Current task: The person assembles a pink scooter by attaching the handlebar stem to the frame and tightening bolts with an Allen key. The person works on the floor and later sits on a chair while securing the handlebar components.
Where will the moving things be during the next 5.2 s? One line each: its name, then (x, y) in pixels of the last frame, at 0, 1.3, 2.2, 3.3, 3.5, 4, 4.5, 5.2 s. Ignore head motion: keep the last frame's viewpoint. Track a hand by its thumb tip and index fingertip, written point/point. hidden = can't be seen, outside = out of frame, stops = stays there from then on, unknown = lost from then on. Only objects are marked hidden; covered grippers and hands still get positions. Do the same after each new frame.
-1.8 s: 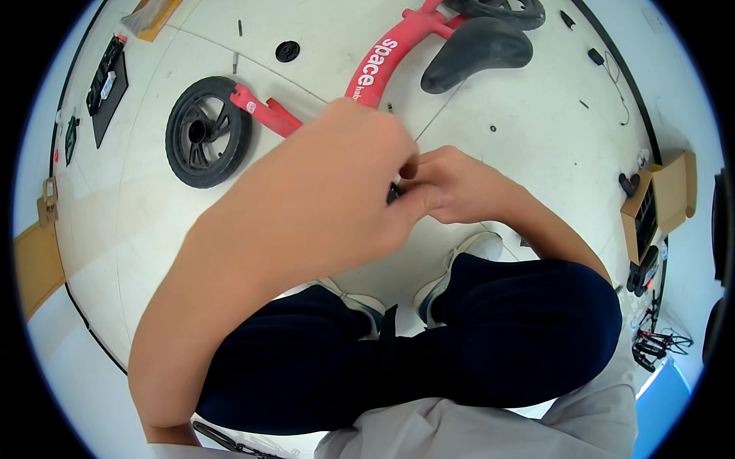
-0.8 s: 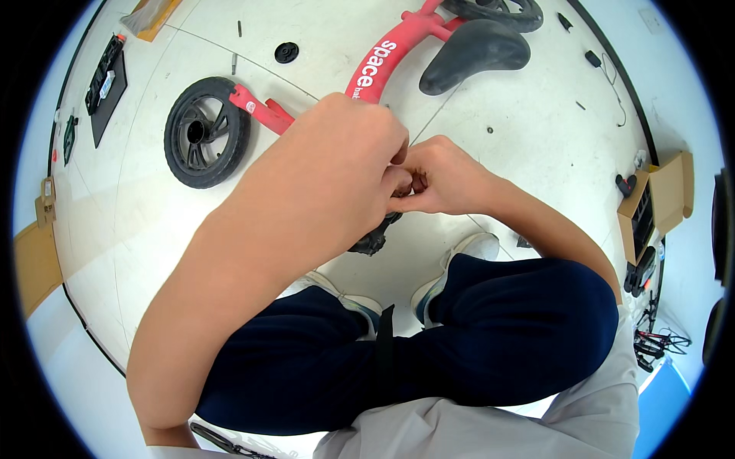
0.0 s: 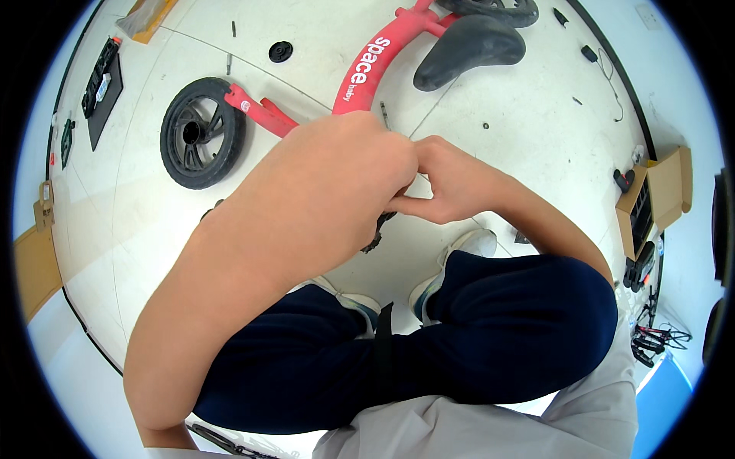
pink balance bike frame with black handlebar and seat: (361, 76) (365, 74) (372, 73) (361, 77) (354, 76) (331, 79) (346, 75) (382, 43)
short black Allen key: hidden hidden hidden (384, 158) (389, 165) (401, 185) (401, 189) (368, 213)
left hand: (365, 194)/(371, 188) (376, 187)/(370, 170) (381, 173)/(376, 169) (310, 199)/(297, 190) (313, 197)/(301, 189) (305, 220)/(300, 213) (334, 193)/(331, 184) (303, 251)/(281, 227)
right hand: (391, 205)/(385, 196) (391, 200)/(398, 182) (400, 188)/(395, 176) (420, 156)/(401, 158) (412, 146)/(423, 149) (440, 167)/(441, 158) (442, 200)/(416, 187) (406, 245)/(376, 235)

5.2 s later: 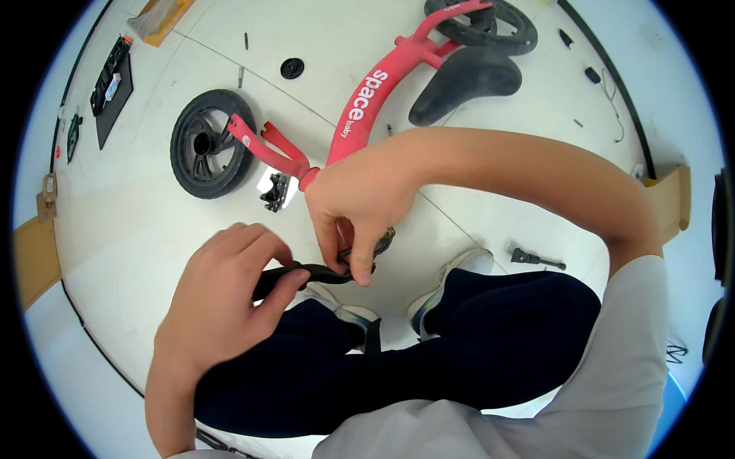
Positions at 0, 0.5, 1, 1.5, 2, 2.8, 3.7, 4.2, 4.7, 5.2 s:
pink balance bike frame with black handlebar and seat: (355, 117) (385, 116) (382, 121) (376, 124) (371, 126) (371, 126) (335, 149) (337, 130) (335, 124) (323, 133)
short black Allen key: (345, 252) (332, 243) (320, 233) (338, 243) (317, 223) (332, 208) (382, 216) (394, 215) (409, 213) (403, 220)
left hand: (294, 284)/(278, 268) (367, 267)/(341, 277) (317, 235)/(315, 240) (331, 225)/(313, 253) (335, 216)/(330, 232) (341, 248)/(324, 224) (283, 267)/(276, 255) (276, 266)/(278, 249) (308, 259)/(305, 245) (289, 277)/(290, 258)
right hand: (370, 280)/(351, 268) (356, 268)/(337, 261) (327, 241)/(346, 231) (353, 259)/(357, 245) (340, 235)/(355, 228) (339, 230)/(347, 216) (409, 217)/(396, 213) (405, 226)/(403, 216) (407, 220)/(418, 215) (407, 227)/(413, 216)

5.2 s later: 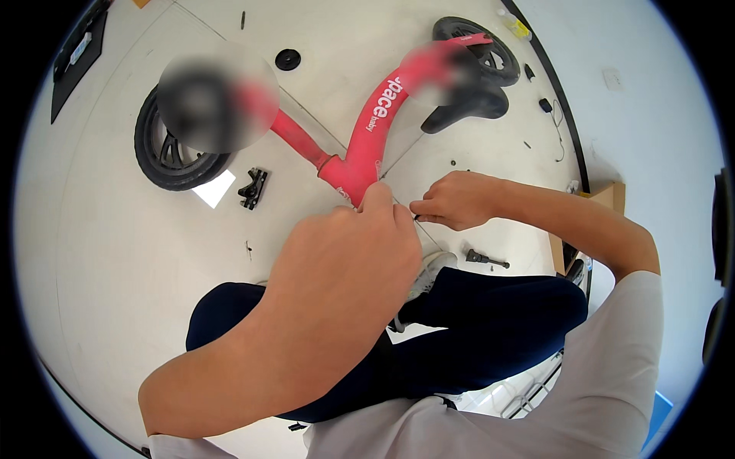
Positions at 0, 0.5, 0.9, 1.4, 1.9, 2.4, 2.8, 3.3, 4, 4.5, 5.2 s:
pink balance bike frame with black handlebar and seat: (377, 117) (375, 122) (378, 122) (382, 115) (402, 111) (445, 95) hidden hidden outside outside outside
short black Allen key: (416, 217) (417, 207) (415, 213) (411, 222) (404, 220) (446, 275) (605, 254) outside hidden hidden hidden
left hand: (356, 265)/(367, 241) (358, 272)/(367, 252) (357, 282)/(365, 258) (369, 261)/(371, 239) (394, 253)/(388, 232) (469, 214)/(432, 262) unknown
right hand: (422, 223)/(424, 213) (431, 215)/(425, 211) (436, 220)/(426, 216) (408, 225)/(415, 233) (396, 215)/(399, 235) (431, 272)/(429, 278) (622, 273)/(599, 241) unknown

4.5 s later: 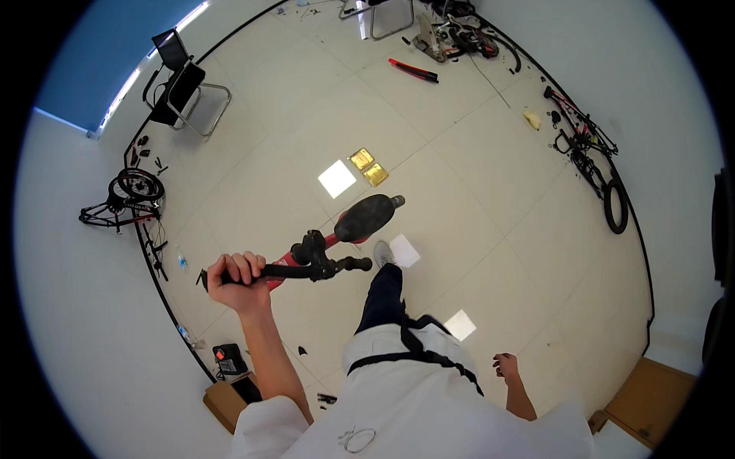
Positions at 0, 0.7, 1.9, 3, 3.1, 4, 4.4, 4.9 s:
pink balance bike frame with black handlebar and seat: (316, 250) (259, 207) (265, 68) (265, 56) (261, 35) outside outside outside
long black Allen key: hidden (344, 118) (344, 118) (381, 136) (405, 129) (363, 60) (364, 22) outside
left hand: (218, 257)/(231, 281) (244, 230)/(241, 250) (254, 51)/(246, 59) (247, 48)/(245, 48) (246, 29)/(237, 31) outside outside outside
right hand: (496, 356)/(493, 359) (427, 194)/(429, 201) (346, 86)/(349, 90) (359, 98)/(365, 102) (381, 89)/(388, 91) (346, 16)/(343, 18) outside outside

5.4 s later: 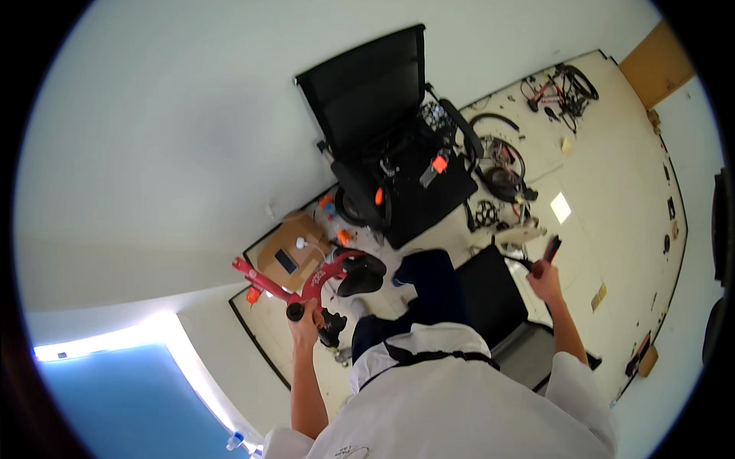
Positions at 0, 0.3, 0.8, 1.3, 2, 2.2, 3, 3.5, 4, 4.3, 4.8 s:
pink balance bike frame with black handlebar and seat: (315, 283) (343, 256) (407, 251) (449, 302) (443, 301) (436, 297) (420, 280) (457, 253) (453, 263) (444, 270) (432, 263)
long black Allen key: (528, 264) (512, 227) (459, 206) (434, 258) (419, 269) (389, 257) hidden hidden hidden hidden (427, 210)
thin silver Allen key: hidden hidden hidden (449, 191) (449, 191) (449, 191) (449, 191) (449, 191) (449, 191) (453, 206) (461, 236)
left hand: (312, 297)/(315, 316) (349, 274)/(352, 282) (437, 287)/(430, 298) (487, 308)/(477, 320) (507, 318)/(498, 320) (480, 333)/(468, 335) (435, 315)/(413, 313) (460, 292)/(447, 284) (465, 296)/(457, 294) (462, 302)/(454, 303) (454, 288)/(451, 284)
right hand: (529, 275)/(533, 271) (517, 240)/(519, 238) (467, 216)/(467, 213) (443, 268)/(444, 270) (431, 291)/(431, 285) (407, 280)/(407, 274) (406, 262)/(404, 256) (453, 227)/(453, 226) (457, 217)/(454, 211) (434, 192)/(433, 184) (486, 188)/(485, 192)

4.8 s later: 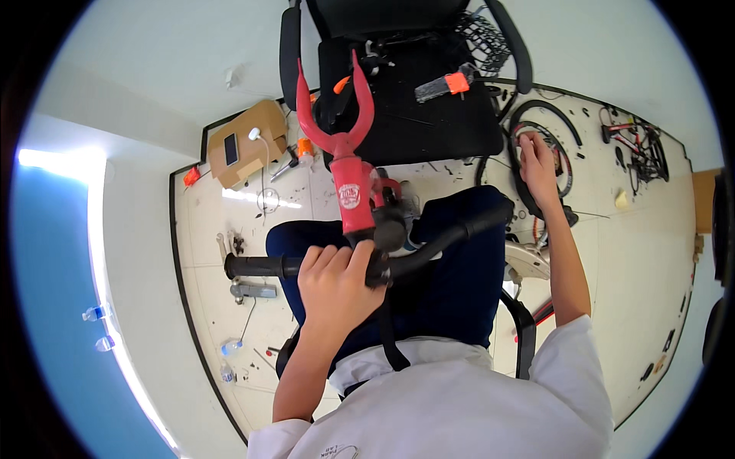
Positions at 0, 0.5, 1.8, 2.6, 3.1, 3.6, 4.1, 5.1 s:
pink balance bike frame with black handlebar and seat: (354, 193) (361, 191) (352, 192) (354, 191) (360, 191) (361, 187) (367, 185) (339, 201)
thin silver Allen key: (438, 174) (410, 244) (390, 262) (383, 267) (380, 234) (389, 232) (348, 259) (393, 244)
left hand: (375, 265)/(369, 252) (393, 255)/(384, 246) (386, 259)/(376, 253) (387, 261)/(376, 253) (392, 265)/(377, 259) (395, 255)/(379, 247) (394, 241)/(382, 223) (390, 280)/(356, 249)
right hand: (520, 138)/(516, 145) (423, 245)/(421, 234) (425, 246)/(404, 239) (405, 248)/(408, 239) (396, 253)/(378, 201) (353, 143)/(357, 170) (344, 273)/(342, 267) (409, 234)/(402, 222)

